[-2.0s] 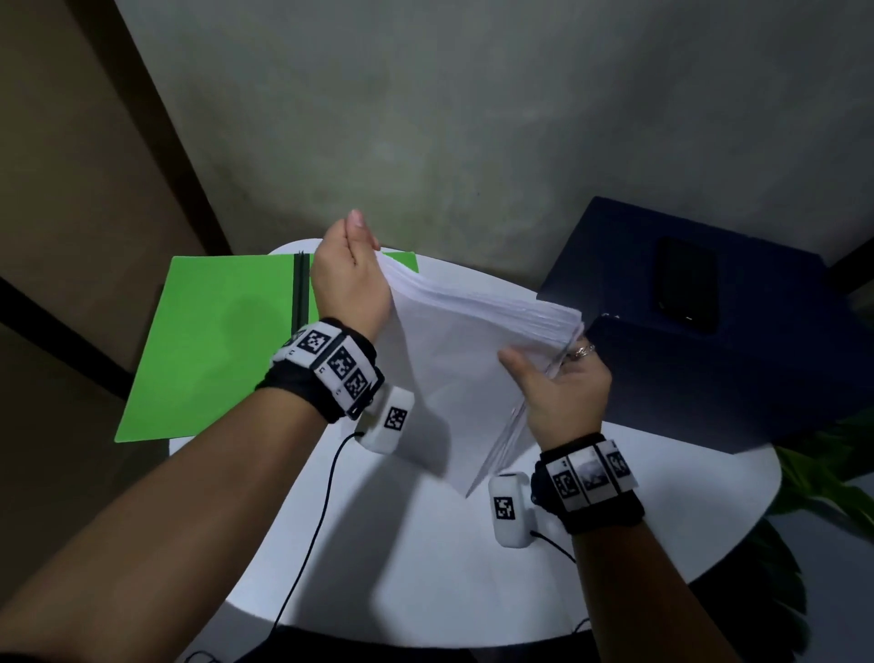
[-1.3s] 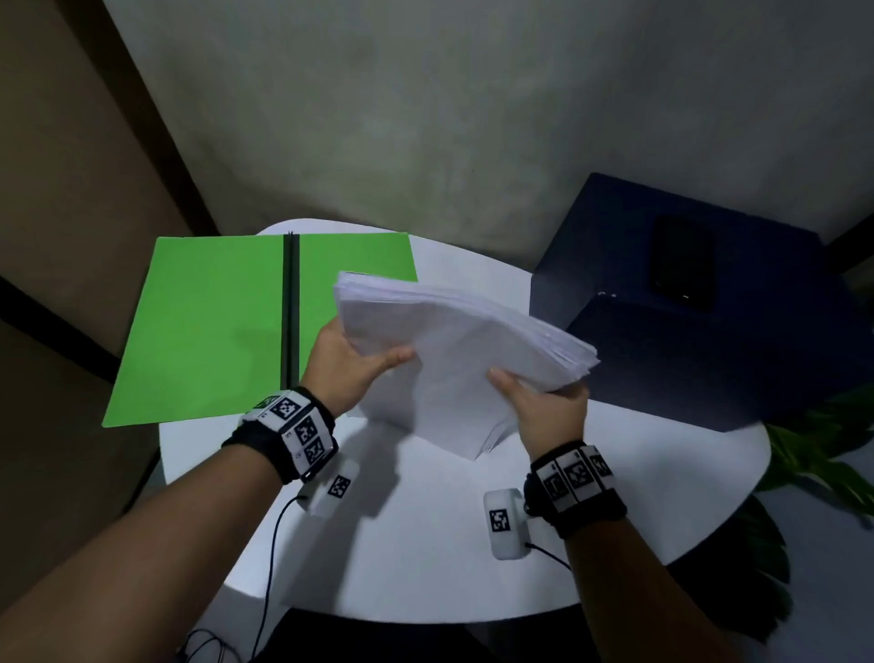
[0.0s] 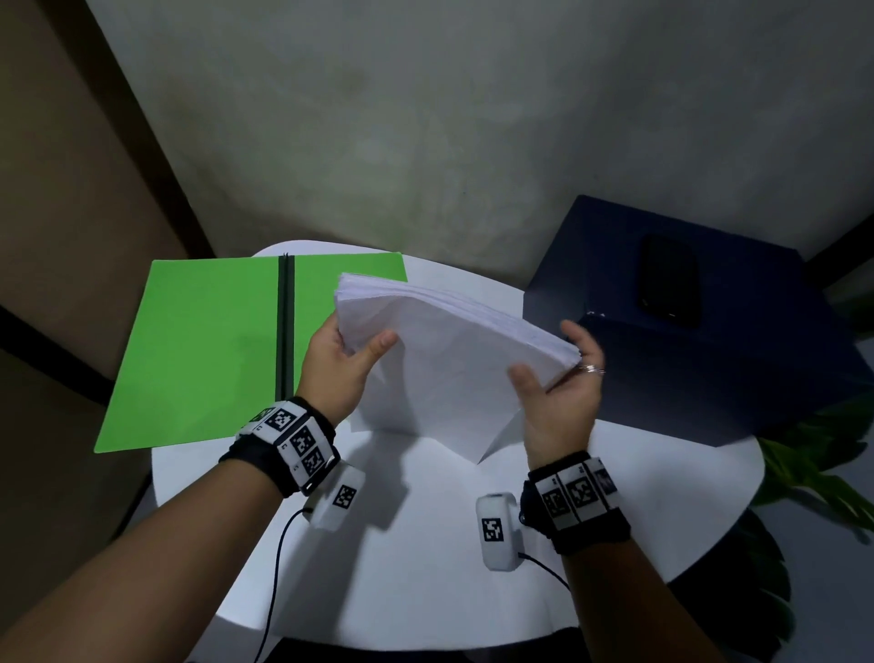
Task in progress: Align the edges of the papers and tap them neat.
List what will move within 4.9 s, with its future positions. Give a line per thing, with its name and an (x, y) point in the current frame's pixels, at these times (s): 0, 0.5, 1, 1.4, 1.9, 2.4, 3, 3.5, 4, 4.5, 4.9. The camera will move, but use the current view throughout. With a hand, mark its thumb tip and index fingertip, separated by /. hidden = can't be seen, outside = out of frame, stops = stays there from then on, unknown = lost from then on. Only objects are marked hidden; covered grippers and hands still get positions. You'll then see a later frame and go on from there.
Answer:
stack of white papers: (451, 366) (415, 362) (413, 265) (442, 359) (449, 398) (460, 363) (451, 372) (458, 370) (466, 371) (468, 365) (465, 379)
left hand: (391, 335)/(376, 312) (401, 301)/(383, 301) (288, 298)/(295, 278) (393, 325)/(371, 281) (387, 356)/(379, 327) (377, 304)/(367, 274) (393, 351)/(370, 318) (379, 271)/(393, 273) (387, 261)/(394, 261) (402, 275)/(390, 253) (424, 362)/(409, 311)
right hand: (515, 354)/(552, 331) (456, 311)/(478, 273) (490, 311)/(482, 316) (499, 365)/(508, 357) (511, 392)/(531, 373) (538, 363)/(593, 317) (507, 384)/(530, 364) (530, 343)/(559, 328) (571, 339)/(568, 331) (514, 375)/(552, 352) (505, 381)/(546, 340)

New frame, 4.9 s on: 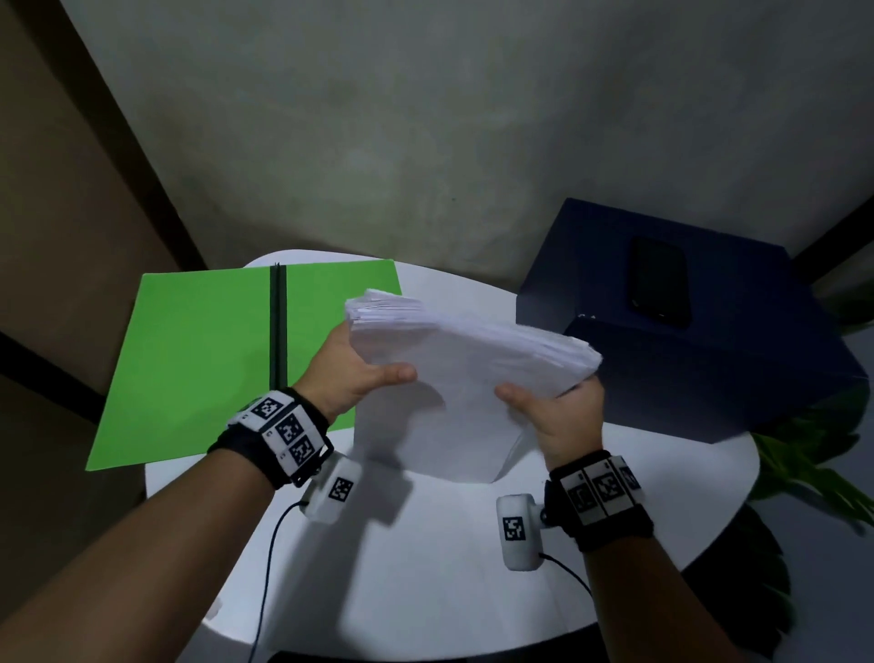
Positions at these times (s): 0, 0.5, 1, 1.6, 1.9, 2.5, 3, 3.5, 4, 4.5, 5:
stack of white papers: (457, 385) (449, 382) (442, 373) (454, 374) (462, 391) (432, 357) (452, 404) (453, 418) (451, 416) (444, 431) (475, 398)
left hand: (416, 370)/(400, 319) (403, 375)/(387, 316) (366, 312)/(376, 295) (399, 323)/(393, 290) (430, 378)/(395, 320) (377, 308)/(371, 307) (355, 400)/(347, 375) (350, 361)/(357, 369) (379, 384)/(384, 357) (371, 390)/(378, 377) (425, 373)/(410, 369)
right hand: (497, 387)/(537, 344) (538, 346)/(541, 332) (498, 368)/(520, 350) (508, 361)/(525, 348) (504, 378)/(532, 354) (517, 364)/(607, 330) (535, 417)/(559, 404) (561, 407)/(561, 406) (534, 426)/(544, 399) (546, 422)/(542, 401) (571, 377)/(651, 326)

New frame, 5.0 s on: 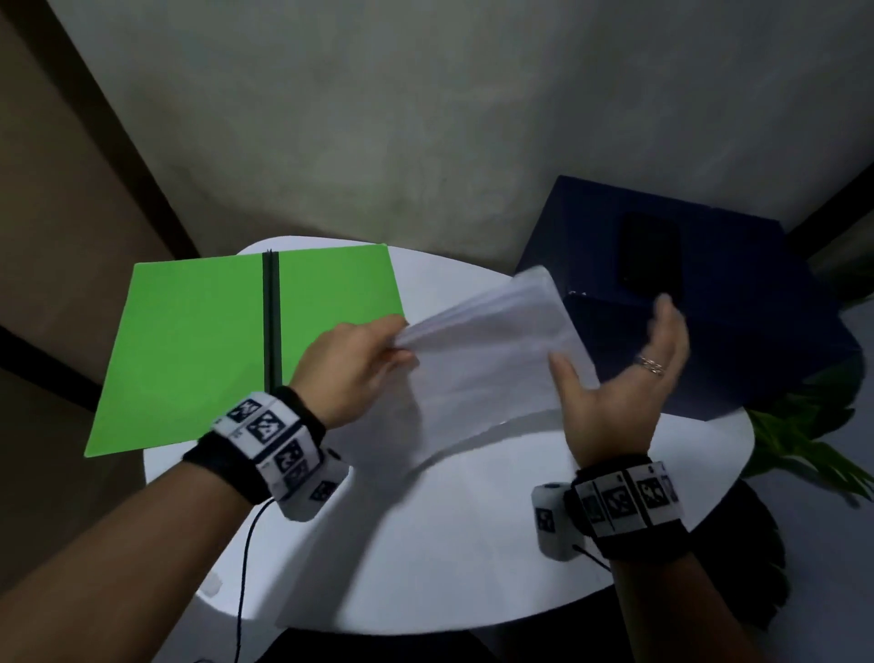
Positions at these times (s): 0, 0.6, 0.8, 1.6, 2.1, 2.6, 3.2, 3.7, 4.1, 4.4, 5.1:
stack of white papers: (464, 376) (460, 378) (460, 382) (466, 375) (464, 375) (446, 345) (440, 373) (441, 396) (424, 401) stops
left hand: (414, 352)/(399, 348) (372, 354)/(371, 330) (345, 330)/(369, 298) (399, 319)/(380, 288) (428, 329)/(407, 314) (457, 319)/(462, 284) (342, 377)/(332, 359) (338, 386)/(329, 365) (340, 409)/(329, 383) (321, 360)/(322, 365) (352, 377)/(344, 343)
right hand: (560, 353)/(639, 299) (499, 392)/(539, 373) (498, 393)/(539, 371) (528, 358)/(558, 342) (514, 370)/(533, 368) (476, 328)/(488, 310) (526, 403)/(546, 391) (540, 402)/(560, 390) (542, 396)/(542, 392) (548, 392)/(547, 395) (506, 412)/(526, 370)

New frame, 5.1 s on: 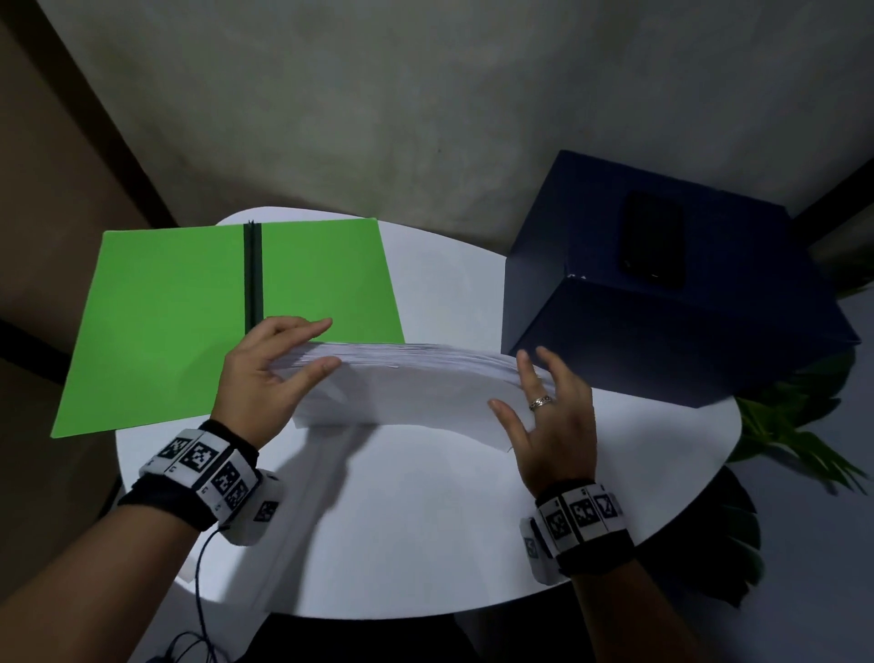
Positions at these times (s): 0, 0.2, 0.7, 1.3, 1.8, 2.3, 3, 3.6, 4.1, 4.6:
stack of white papers: (410, 387) (412, 391) (412, 393) (410, 380) (424, 381) (428, 386) (426, 276) (398, 294) (409, 375) (411, 433)
left hand: (336, 360)/(328, 324) (332, 368)/(329, 353) (333, 369)/(330, 356) (295, 326)/(288, 321) (323, 367)/(319, 355) (350, 358)/(349, 332) (299, 248)/(196, 184) (272, 333)/(267, 304) (308, 381)/(303, 374) (326, 381)/(314, 380)
right hand: (498, 399)/(520, 356) (513, 389)/(524, 361) (516, 396)/(513, 350) (508, 363)/(520, 346) (505, 396)/(517, 393) (538, 366)/(538, 363) (488, 305)/(493, 296) (520, 346)/(534, 318) (481, 406)/(500, 397) (494, 414)/(508, 400)

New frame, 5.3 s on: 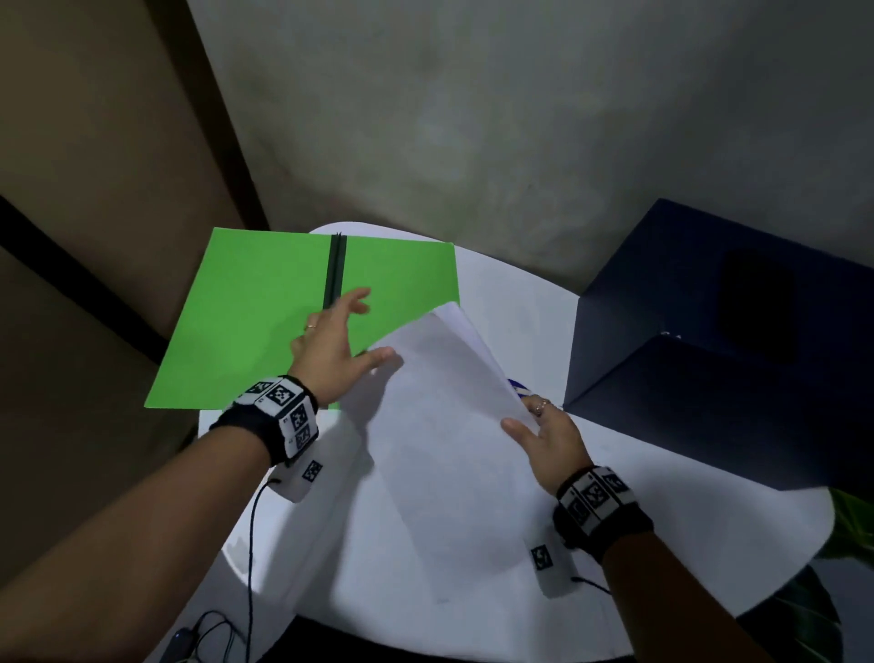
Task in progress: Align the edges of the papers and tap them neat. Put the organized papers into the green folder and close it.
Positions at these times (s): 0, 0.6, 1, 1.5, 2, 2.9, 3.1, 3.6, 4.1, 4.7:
stack of white papers: (444, 444) (522, 402) (522, 387) (478, 360) (360, 356) (455, 450) (451, 447) (448, 449) (455, 461) hidden
green folder: (314, 321) (314, 321) (314, 321) (314, 321) (302, 316) (377, 417) (377, 429) (381, 495) (419, 480) (466, 458)
left hand: (393, 348)/(366, 297) (450, 397)/(430, 353) (447, 377)/(434, 352) (303, 325)/(270, 312) (227, 348)/(173, 327) (263, 341)/(249, 325) (280, 333)/(281, 316) (342, 404)/(370, 359) (388, 429)/(421, 381) (395, 453)/(395, 406)
right hand: (505, 419)/(503, 405) (519, 438)/(546, 417) (524, 419)/(550, 401) (551, 399)/(556, 389) (490, 371)/(493, 363) (506, 445)/(522, 450) (508, 439)/(535, 440) (514, 435)/(529, 414) (512, 438)/(517, 420) (508, 472)/(521, 464)

